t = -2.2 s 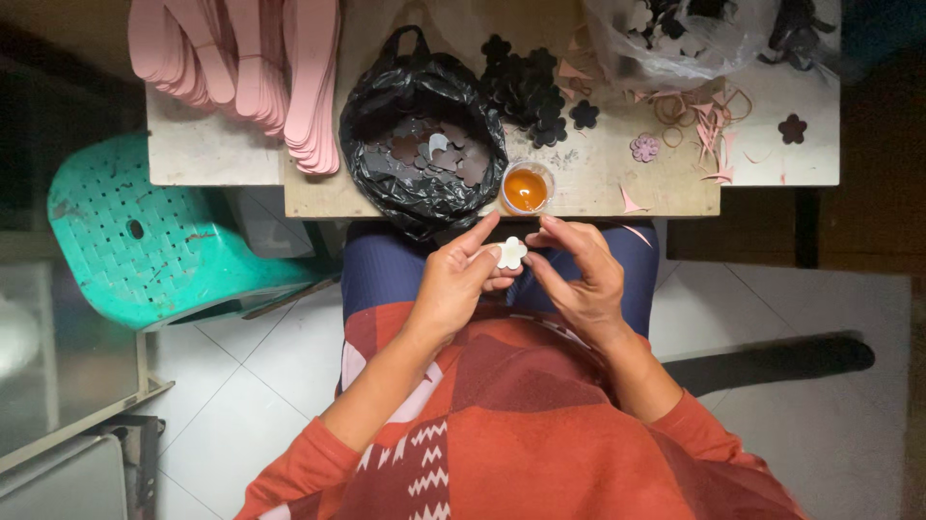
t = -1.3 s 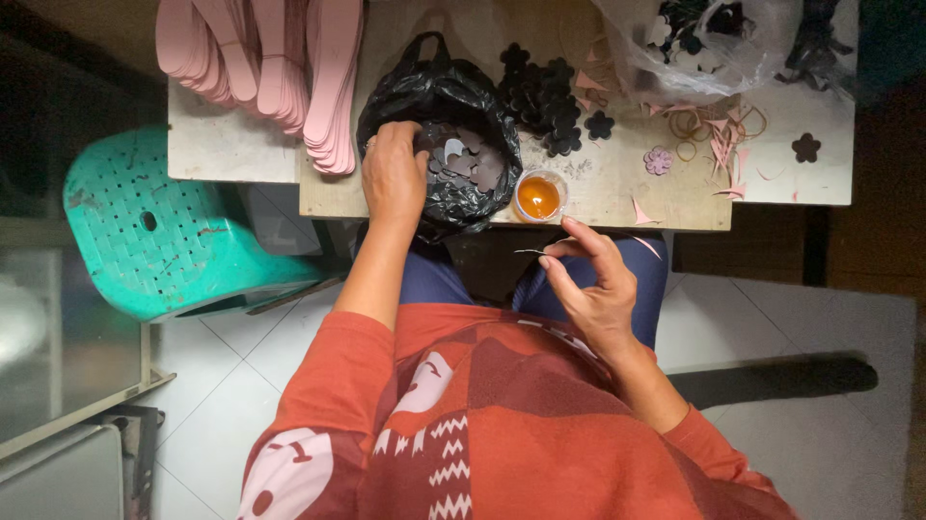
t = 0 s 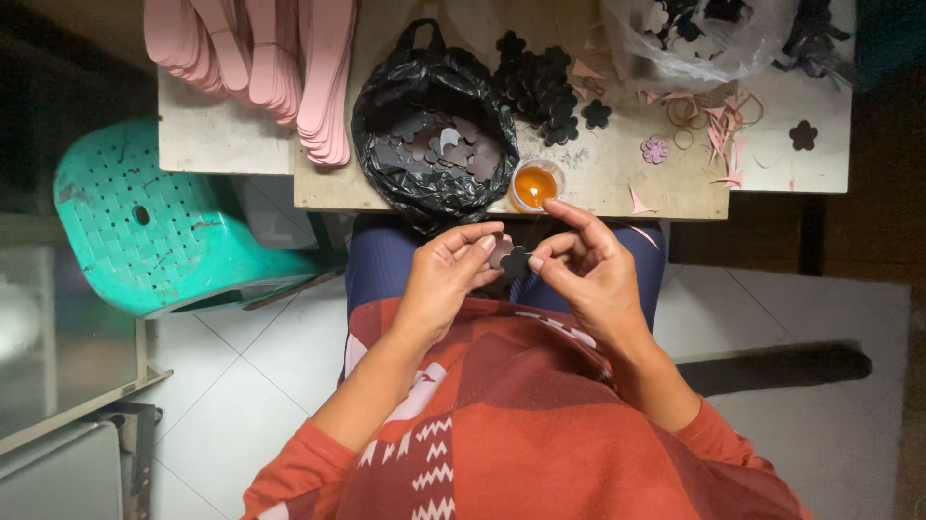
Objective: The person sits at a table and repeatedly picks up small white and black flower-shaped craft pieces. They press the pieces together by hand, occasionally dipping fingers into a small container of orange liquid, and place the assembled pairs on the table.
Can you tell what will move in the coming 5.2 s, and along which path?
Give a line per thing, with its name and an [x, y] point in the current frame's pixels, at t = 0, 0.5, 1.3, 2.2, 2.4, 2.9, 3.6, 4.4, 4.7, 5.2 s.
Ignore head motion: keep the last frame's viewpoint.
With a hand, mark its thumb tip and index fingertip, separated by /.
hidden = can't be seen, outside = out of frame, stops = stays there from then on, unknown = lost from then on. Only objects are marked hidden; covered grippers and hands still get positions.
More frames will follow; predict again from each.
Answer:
black-and-white flower cutout: [515, 261] [512, 262] [512, 257] [513, 254] [511, 254] [508, 250] [509, 251] [507, 249] [506, 246] [559, 153]
dark brown flower cutout: [499, 251] [510, 258] [511, 257] [513, 251] [511, 251] [509, 247] [509, 250] [509, 246] [508, 244] [559, 153]
left hand: [488, 242]/[499, 228] [478, 235]/[511, 233] [482, 235]/[516, 231] [508, 255]/[506, 226] [510, 255]/[505, 221] [505, 249]/[492, 211] [509, 255]/[494, 216] [505, 255]/[486, 208] [507, 254]/[490, 209] [505, 242]/[499, 210]
right hand: [536, 264]/[549, 206] [534, 261]/[551, 202] [535, 256]/[555, 201] [528, 256]/[552, 200] [533, 256]/[558, 197] [526, 251]/[550, 197] [526, 254]/[548, 199] [523, 254]/[545, 200] [522, 254]/[546, 198] [571, 148]/[608, 97]

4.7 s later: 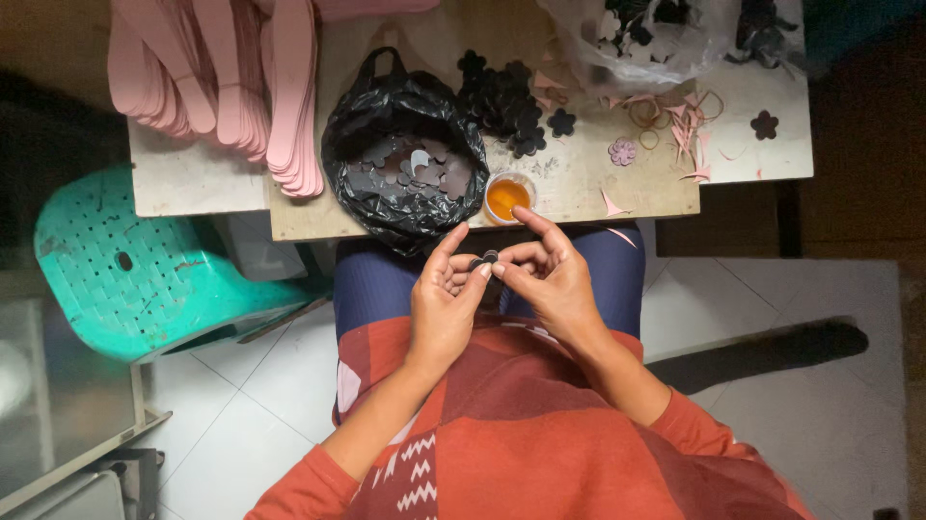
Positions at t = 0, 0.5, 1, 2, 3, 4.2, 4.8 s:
black-and-white flower cutout: [485, 263] [527, 168] [523, 120] hidden hidden hidden hidden
dark brown flower cutout: [486, 260] [527, 168] [523, 120] hidden hidden hidden hidden
clear plastic bag of flower cutouts: [637, 32] [637, 32] [637, 32] outside outside outside outside
handful of black and white flower cutouts: hidden hidden hidden outside outside [561, 102] [561, 102]
left hand: [486, 271]/[465, 228] [484, 258]/[475, 227] [462, 250]/[459, 223] [645, 44]/[659, 13] outside [572, 204]/[581, 150] [499, 273]/[494, 273]
right hand: [500, 270]/[519, 212] [537, 162]/[568, 109] [532, 92]/[583, 18] [704, 72]/[821, 21] outside [626, 113]/[698, 55] [588, 132]/[651, 69]

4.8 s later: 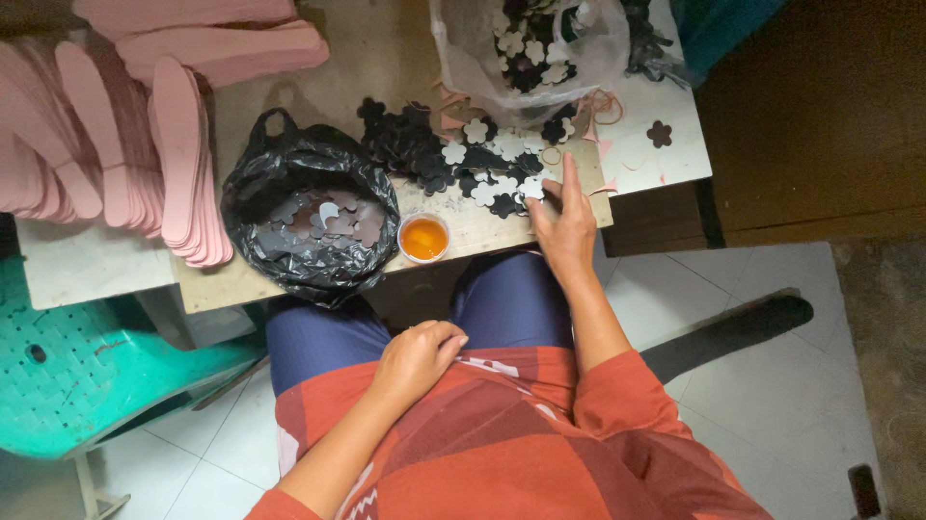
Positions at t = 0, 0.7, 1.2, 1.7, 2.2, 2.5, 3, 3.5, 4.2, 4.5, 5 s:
black-and-white flower cutout: [531, 188] [483, 235] [378, 289] [364, 290] [372, 282] [382, 280] [389, 284] [397, 294] [410, 293] [403, 288] [413, 275]
left hand: [462, 340]/[458, 339] [438, 306]/[432, 276] [371, 289]/[377, 279] [357, 290]/[357, 266] [355, 289]/[349, 254] [364, 286]/[360, 249] [369, 288]/[366, 251] [376, 290]/[371, 255] [390, 289]/[388, 260] [386, 269]/[389, 250] [376, 211]/[355, 194]
right hand: [525, 193]/[572, 133] [482, 240]/[507, 170] [399, 263]/[407, 220] [392, 255]/[406, 224] [400, 261]/[411, 246] [401, 297]/[375, 283] [405, 297]/[380, 284] [430, 305]/[412, 305] [416, 300]/[400, 266] [416, 286]/[409, 248] [433, 275]/[436, 229]

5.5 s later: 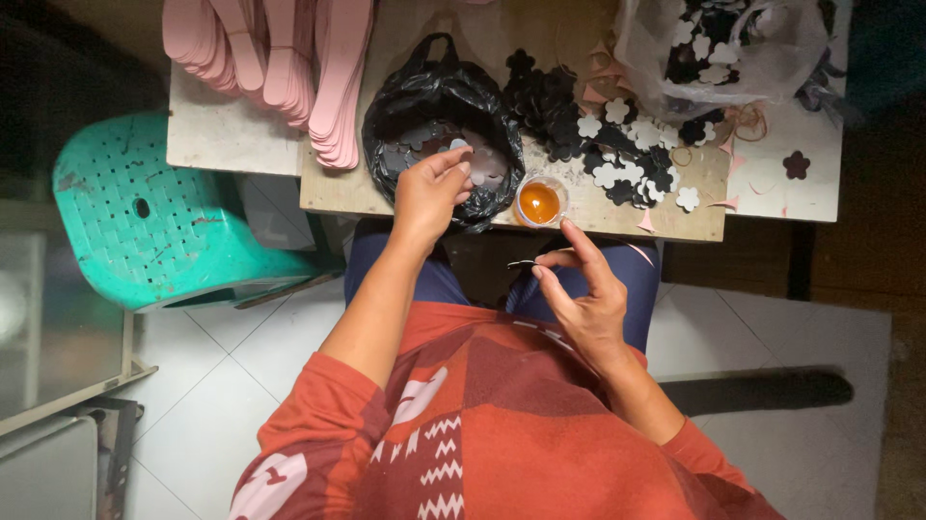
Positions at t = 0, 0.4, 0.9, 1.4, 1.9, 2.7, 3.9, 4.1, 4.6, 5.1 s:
dark brown flower cutout: hidden hidden hidden [416, 132] [482, 239] [514, 268] stops
left hand: [469, 161]/[475, 145] [465, 172]/[467, 150] [418, 129]/[400, 103] [406, 113]/[429, 116] [481, 235]/[484, 232] [488, 243]/[516, 238] [488, 248]/[514, 241] [490, 248]/[514, 241] [507, 267]/[511, 239] [507, 269]/[505, 235]
right hand: [540, 271]/[569, 221] [535, 268]/[561, 217] [535, 269]/[561, 221] [533, 263]/[560, 213] [532, 267]/[563, 210] [545, 274]/[565, 211] [532, 274]/[560, 212] [531, 272]/[559, 212] [538, 269]/[567, 212] [526, 277]/[550, 220]

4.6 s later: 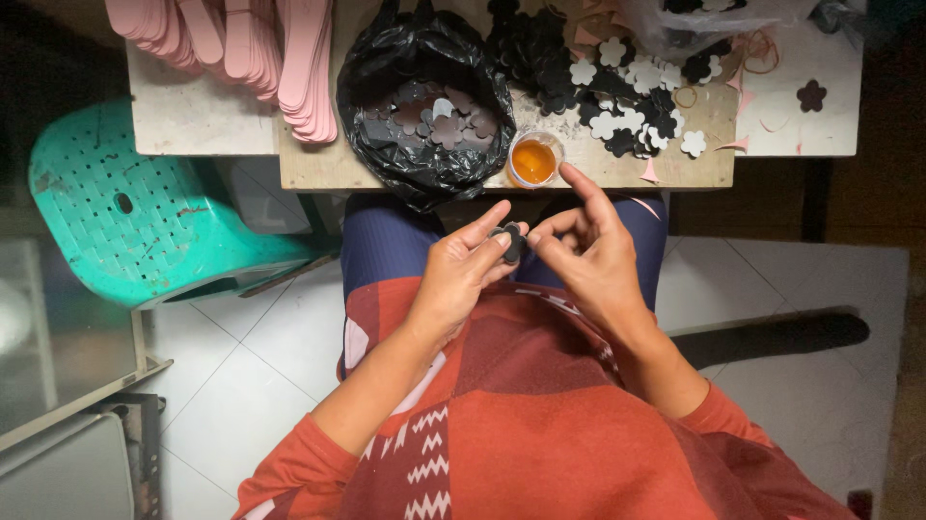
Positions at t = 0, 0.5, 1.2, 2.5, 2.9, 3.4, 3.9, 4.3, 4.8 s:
black-and-white flower cutout: [508, 241] [506, 237] [507, 242] [508, 236] [526, 219] [560, 76] stops
dark brown flower cutout: [508, 240] [506, 234] [507, 239] [509, 235] [526, 219] [560, 76] stops
black-and-white flower cutout: hidden hidden hidden hidden [625, 97] [629, 89] [597, 138] [513, 203] [495, 209]
left hand: [503, 236]/[506, 204] [503, 238]/[500, 200] [509, 244]/[492, 199] [517, 241]/[497, 191] [531, 228]/[510, 164] [514, 216]/[503, 173] [525, 216]/[517, 176] [507, 204]/[508, 194] [496, 201]/[493, 179]
right hand: [537, 236]/[566, 169] [525, 245]/[548, 179] [530, 244]/[549, 183] [530, 236]/[547, 176] [549, 206]/[569, 145] [624, 84]/outside [612, 142]/[650, 82] [556, 172]/[576, 127] [521, 167]/[543, 128]

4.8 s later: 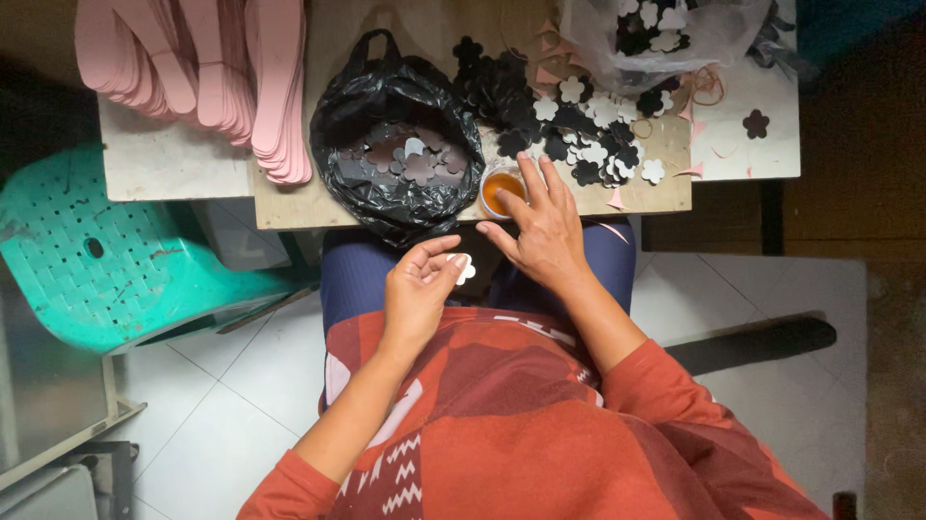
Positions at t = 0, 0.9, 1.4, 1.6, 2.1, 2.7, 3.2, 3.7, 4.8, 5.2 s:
black-and-white flower cutout: [460, 269] [467, 252] [474, 256] [476, 257] [482, 266] [486, 267] [500, 253] [509, 251] [501, 248] [504, 246]
left hand: [460, 262]/[457, 240] [457, 257]/[449, 220] [464, 262]/[460, 224] [466, 264]/[461, 225] [468, 267]/[460, 226] [469, 267]/[462, 230] [428, 227]/[422, 207] [425, 165]/[404, 147] [391, 137]/[383, 118] [367, 163]/[373, 148]
right hand: [482, 229]/[500, 193] [507, 272]/[491, 256] [497, 274]/[482, 256] [503, 273]/[488, 260] [518, 281]/[504, 278] [507, 278]/[505, 239] [519, 263]/[537, 219] [527, 262]/[552, 217] [517, 260]/[538, 214] [521, 256]/[543, 211]

